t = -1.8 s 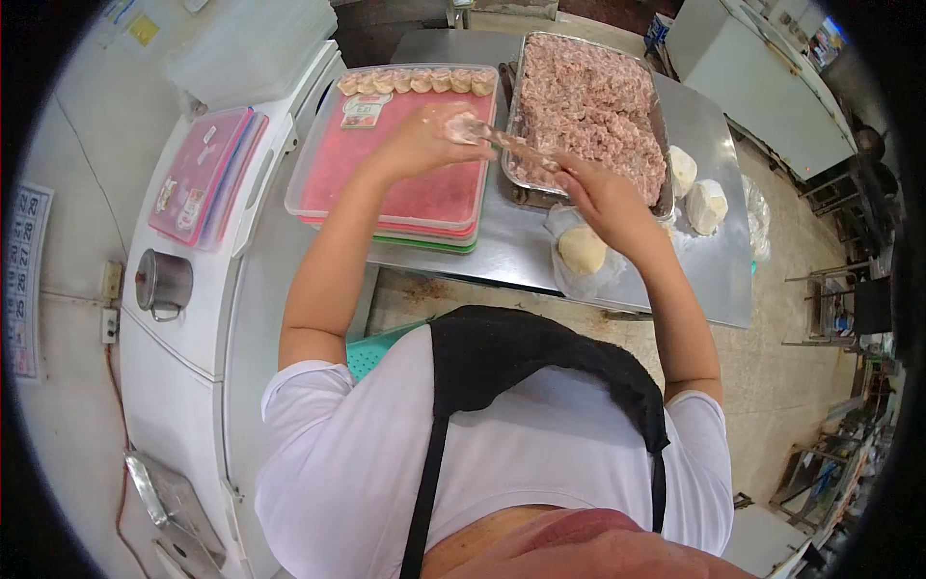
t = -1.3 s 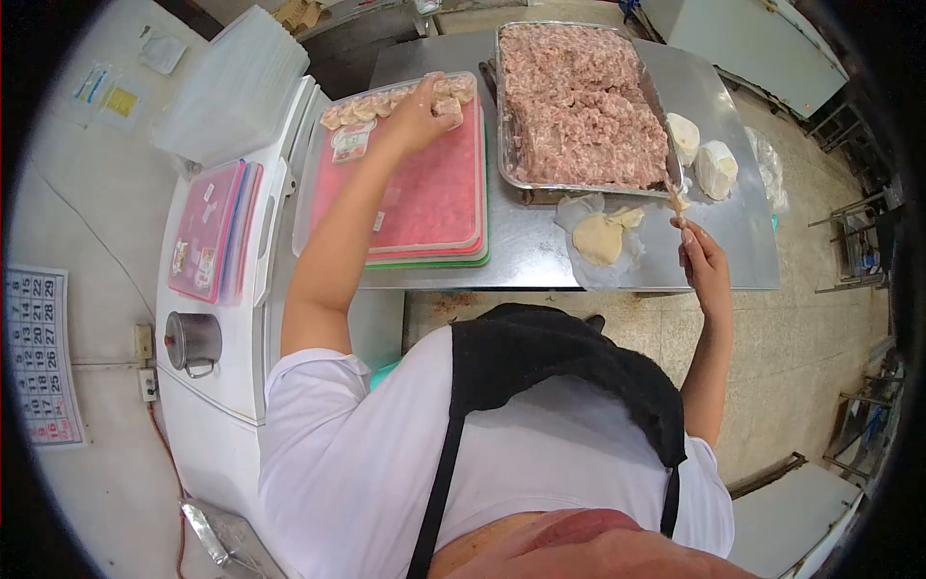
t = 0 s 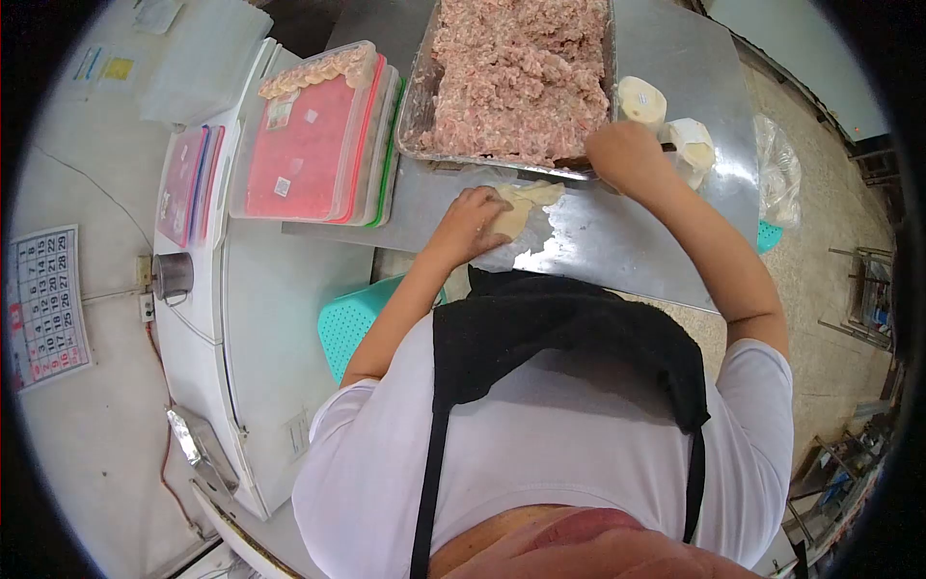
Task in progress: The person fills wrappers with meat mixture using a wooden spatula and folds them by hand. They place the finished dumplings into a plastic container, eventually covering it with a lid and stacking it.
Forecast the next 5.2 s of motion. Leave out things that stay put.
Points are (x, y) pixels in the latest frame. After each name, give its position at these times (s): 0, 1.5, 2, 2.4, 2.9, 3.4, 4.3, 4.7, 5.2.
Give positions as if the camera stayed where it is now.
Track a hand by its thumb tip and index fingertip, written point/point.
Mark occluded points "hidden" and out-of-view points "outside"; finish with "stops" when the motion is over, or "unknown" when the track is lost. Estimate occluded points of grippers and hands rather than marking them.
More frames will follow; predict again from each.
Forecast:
wooden spatula: (579, 161) (574, 166) (583, 161) (589, 78) (556, 128) (509, 115) (559, 93) (544, 79) (549, 104)
round dumpling wrapper: (509, 216) (431, 111) (436, 114) (423, 131) (445, 135) (477, 83) (487, 85) (504, 99) (490, 103)
left hand: (508, 227)/(502, 208) (415, 109)/(414, 105) (415, 111)/(411, 111) (383, 124)/(400, 110) (424, 133)/(425, 122) (410, 65)/(458, 51) (508, 84)/(485, 26) (525, 119)/(507, 72) (509, 118)/(502, 93)
right hand: (604, 151)/(609, 152) (591, 163)/(618, 168) (605, 153)/(623, 154) (588, 76)/(607, 76) (551, 124)/(573, 139) (517, 120)/(522, 119) (593, 108)/(592, 113) (600, 90)/(594, 78) (581, 109)/(567, 98)

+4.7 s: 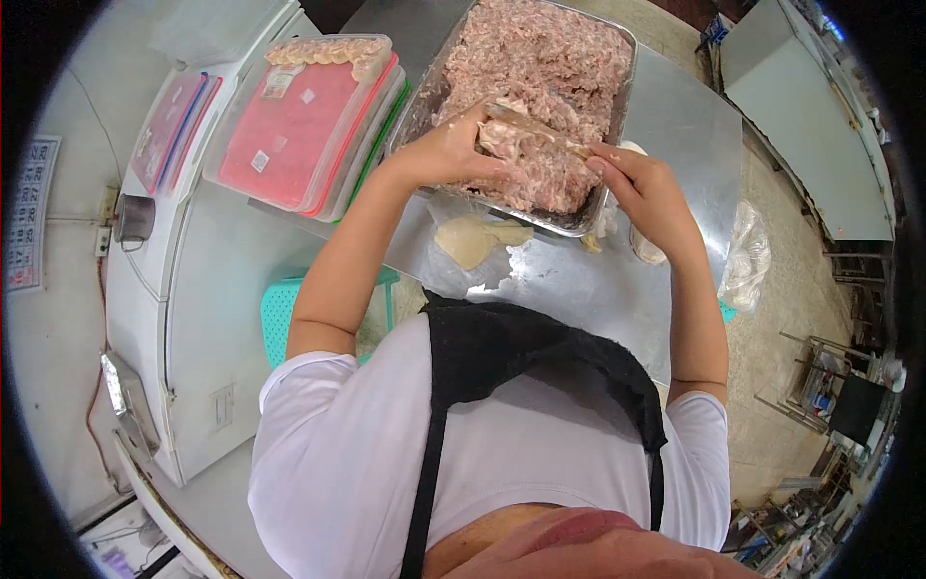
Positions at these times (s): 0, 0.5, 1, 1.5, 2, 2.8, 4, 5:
wooden spatula: (547, 133) (543, 155) (553, 154) (539, 156) (389, 142) (511, 170) (503, 173) (462, 162)
round dumpling wrapper: (501, 138) (485, 136) (467, 140) (477, 124) (377, 127) (348, 90) (457, 142) (298, 81)
left hand: (516, 168)/(513, 114) (500, 159)/(501, 131) (492, 161)/(499, 122) (487, 146)/(496, 116) (368, 158)/(395, 98) (350, 111)/(357, 85) (476, 173)/(481, 133) (293, 97)/(296, 69)
right hand: (599, 160)/(596, 145) (573, 170)/(563, 154) (595, 181)/(584, 167) (565, 188)/(569, 172) (415, 180)/(422, 156) (539, 184)/(553, 197) (535, 200)/(537, 182) (465, 201)/(477, 194)

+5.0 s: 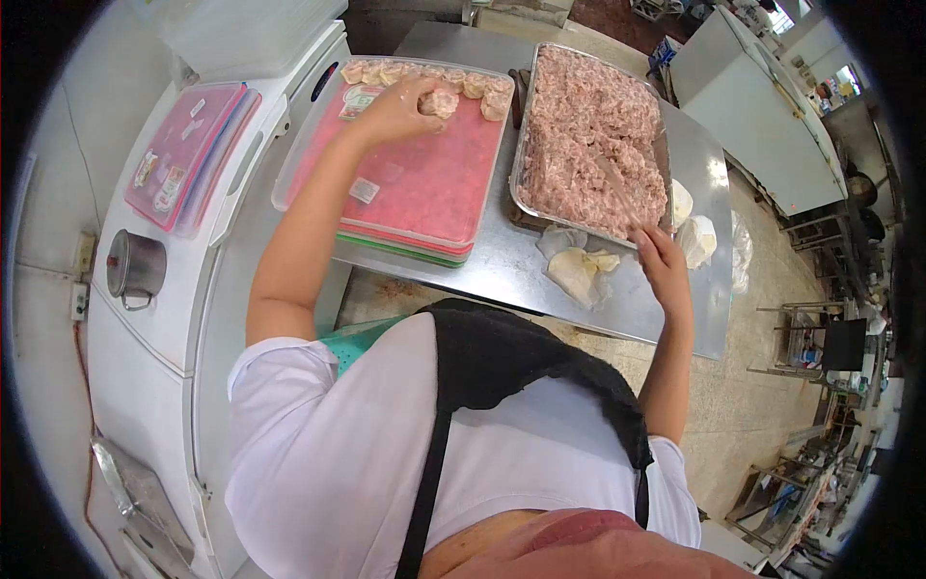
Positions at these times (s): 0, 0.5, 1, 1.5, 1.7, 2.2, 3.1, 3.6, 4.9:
wooden spatula: (625, 203) (657, 220) (664, 189) (672, 195) (641, 190) (630, 187) (613, 223) hidden (620, 229)
round dumpling wrapper: (438, 103) (475, 102) stops
round dumpling wrapper: (572, 272) (572, 272) (572, 272) (581, 266) (586, 260) (581, 277) (580, 268) (579, 285) (573, 267)
left hand: (446, 118)/(445, 88) (481, 103)/(478, 50) (604, 235)/(610, 212) (588, 275)/(585, 267) (591, 259)/(586, 260) (586, 271)/(593, 257) (585, 286)/(588, 275) (586, 290)/(589, 275) (576, 258)/(579, 259)
right hand: (638, 233)/(633, 227) (671, 249)/(657, 259) (679, 198)/(680, 203) (677, 196)/(677, 198) (651, 196)/(654, 201) (636, 186)/(641, 190) (625, 224)/(632, 227) (578, 194)/(582, 192) (628, 229)/(631, 231)

